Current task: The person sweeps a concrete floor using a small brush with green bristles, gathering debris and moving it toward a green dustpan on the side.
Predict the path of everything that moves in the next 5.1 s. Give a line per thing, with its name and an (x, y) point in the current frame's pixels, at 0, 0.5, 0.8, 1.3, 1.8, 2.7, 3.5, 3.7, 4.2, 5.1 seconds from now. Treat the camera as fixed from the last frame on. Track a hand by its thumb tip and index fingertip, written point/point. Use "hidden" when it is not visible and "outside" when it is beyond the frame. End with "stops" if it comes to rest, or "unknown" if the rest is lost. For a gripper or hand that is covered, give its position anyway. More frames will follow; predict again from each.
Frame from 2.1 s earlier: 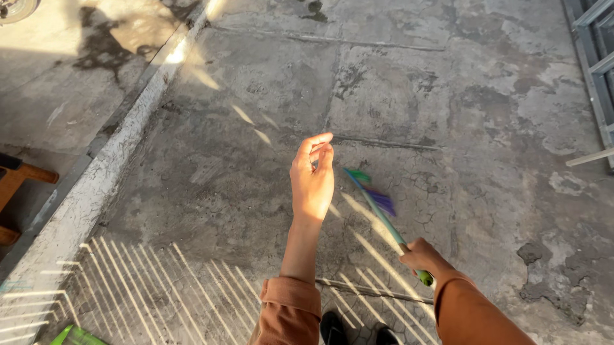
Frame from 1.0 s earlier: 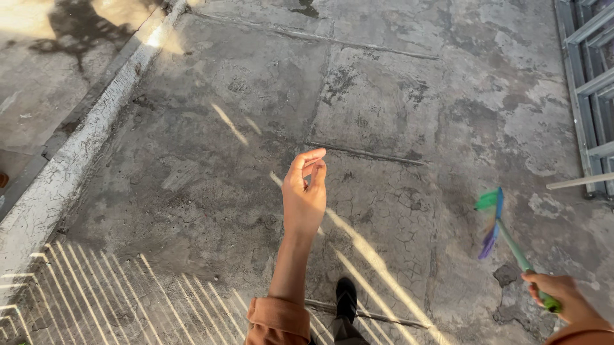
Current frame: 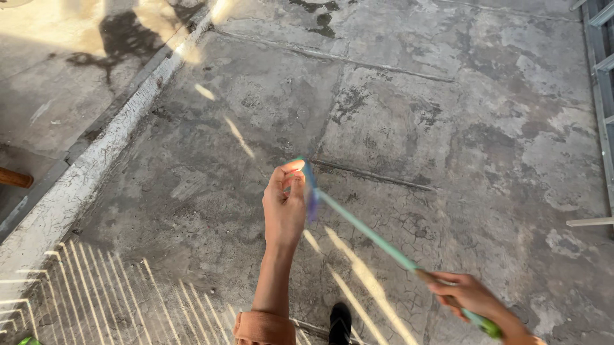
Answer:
green-handled broom with green and purple bristles: (379, 241) (521, 230) (439, 212) (408, 214) (526, 235) (337, 189) (331, 177) (292, 186) (363, 182) (290, 183)
left hand: (300, 174)/(301, 165) (329, 156)/(328, 148) (333, 143)/(331, 135) (337, 138)/(334, 128) (333, 132)/(332, 124) (252, 102)/(257, 99) (230, 95)/(236, 93) (229, 96)/(235, 96) (237, 83)/(241, 79) (238, 86)/(242, 82)
right hand: (432, 288)/(428, 278) (525, 267)/(534, 278) (447, 241)/(451, 246) (459, 260)/(454, 245) (537, 270)/(548, 278) (373, 228)/(375, 216) (339, 216)/(343, 216) (314, 215)/(317, 211) (402, 226)/(405, 219) (314, 208)/(316, 202)

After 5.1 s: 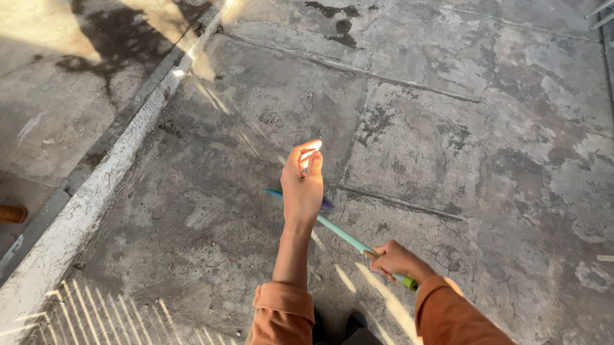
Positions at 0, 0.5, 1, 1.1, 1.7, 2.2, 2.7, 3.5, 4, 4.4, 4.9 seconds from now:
green-handled broom with green and purple bristles: (342, 233) (416, 186) (495, 191) (487, 186) (347, 202) (399, 163) (412, 156) (377, 164) (406, 161) (296, 196) (334, 169)
left hand: (317, 154)/(318, 143) (307, 157)/(309, 147) (292, 141)/(294, 135) (294, 135)/(295, 131) (310, 124)/(308, 119) (310, 123)/(307, 119) (304, 122)/(301, 119) (291, 109)/(291, 105) (246, 108)/(250, 105) (209, 104)/(215, 102) (185, 94)/(194, 92)
right hand: (374, 268)/(371, 256) (464, 232)/(462, 221) (507, 211)/(514, 221) (494, 206)/(500, 215) (391, 230)/(390, 225) (463, 190)/(453, 180) (426, 189)/(429, 188) (435, 187)/(426, 179) (409, 191)/(417, 192) (334, 223)/(336, 218) (388, 194)/(386, 181)

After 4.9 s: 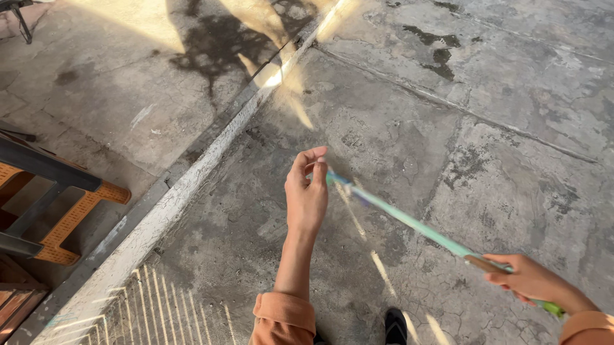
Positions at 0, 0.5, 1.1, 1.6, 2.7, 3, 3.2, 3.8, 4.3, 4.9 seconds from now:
green-handled broom with green and purple bristles: (422, 228) (417, 206) (318, 247) (389, 182) (294, 194) (347, 141) (352, 134) (265, 202) (322, 142) (281, 149)
left hand: (320, 158)/(325, 153) (284, 159)/(288, 153) (254, 157)/(257, 148) (209, 165)/(216, 160) (193, 126)/(197, 123) (190, 121)/(195, 118) (190, 119)/(193, 116) (184, 113)/(187, 110) (180, 108)/(183, 106) (144, 91)/(148, 89)
right hand: (487, 279)/(483, 259) (424, 245)/(429, 249) (380, 272)/(369, 262) (421, 216)/(424, 215) (354, 196)/(344, 191) (385, 164)/(387, 163) (368, 163)/(373, 164) (312, 204)/(315, 205) (372, 156)/(368, 151) (311, 170)/(316, 171)

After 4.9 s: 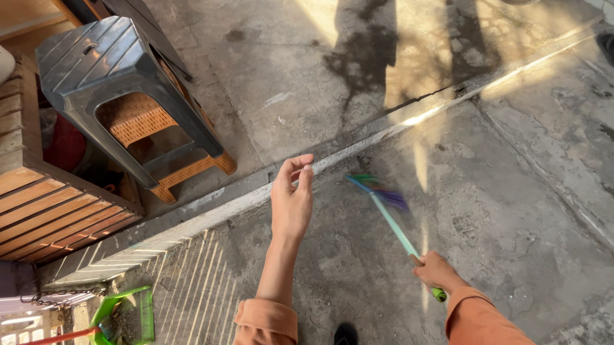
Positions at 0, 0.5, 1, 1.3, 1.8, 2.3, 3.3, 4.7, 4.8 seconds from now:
green-handled broom with green and purple bristles: (393, 226) (339, 252) (402, 195) (353, 209) (341, 235) (405, 206) (377, 235) (409, 275) (425, 275)
left hand: (308, 167)/(312, 160) (284, 144)/(289, 139) (259, 144)/(265, 141) (243, 145)/(249, 142) (253, 142)/(261, 139) (257, 152)/(265, 147) (255, 147)/(263, 142) (276, 209)/(285, 201) (275, 214)/(285, 208)
right hand: (415, 272)/(420, 274) (405, 290)/(395, 276) (416, 237)/(419, 239) (375, 256)/(376, 255) (400, 272)/(396, 257) (409, 249)/(414, 250) (422, 284)/(423, 267) outside/(445, 333) (434, 335)/(440, 335)

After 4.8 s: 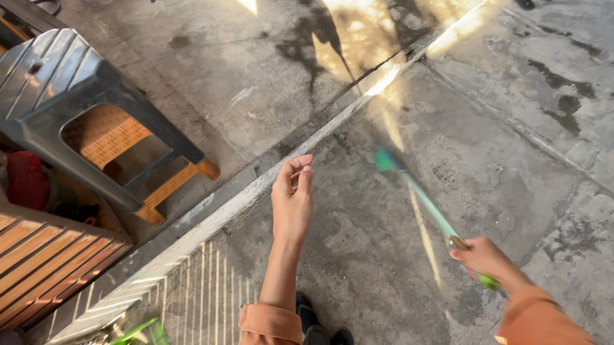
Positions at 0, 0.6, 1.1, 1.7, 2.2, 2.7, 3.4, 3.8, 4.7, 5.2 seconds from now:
green-handled broom with green and purple bristles: (430, 208) (342, 288) (412, 290) (447, 297) (296, 336) (413, 336) (312, 344) outside outside outside
left hand: (306, 167)/(311, 161) (332, 223)/(335, 211) (331, 239)/(336, 225) (305, 254)/(311, 242) (279, 271)/(289, 258) (273, 289)/(286, 274) (274, 299)/(287, 283) (297, 296)/(309, 282) (341, 314)/(350, 305) (376, 344)/(388, 335)
right hand: (452, 255)/(456, 254) (380, 326)/(378, 322) outside/(476, 337) outside outside outside outside outside outside outside

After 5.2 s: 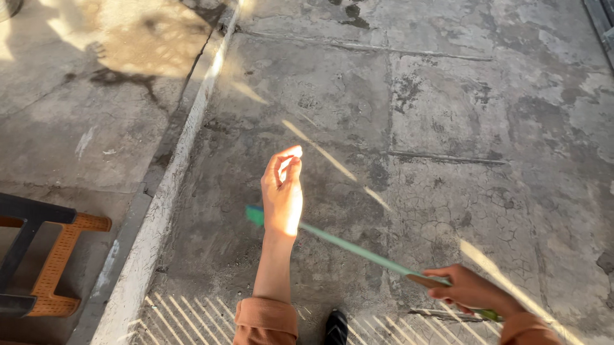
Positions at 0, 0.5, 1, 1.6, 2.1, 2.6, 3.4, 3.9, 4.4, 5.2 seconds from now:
green-handled broom with green and purple bristles: (360, 251) (459, 229) (344, 254) (474, 237) (421, 258) (307, 316) (452, 309) (305, 318) (432, 318) (306, 342)
left hand: (297, 160)/(301, 151) (325, 166)/(327, 156) (333, 167)/(335, 157) (352, 177)/(355, 167) (320, 200)/(323, 190) (290, 229)/(293, 216) (287, 260)/(296, 247) (282, 269)/(291, 255) (277, 271)/(286, 257) (304, 287)/(314, 274)
right hand: (433, 296)/(426, 277) (464, 272)/(469, 278) (378, 290)/(375, 282) (518, 287)/(521, 284) (437, 301)/(441, 310) outside outside outside outside outside

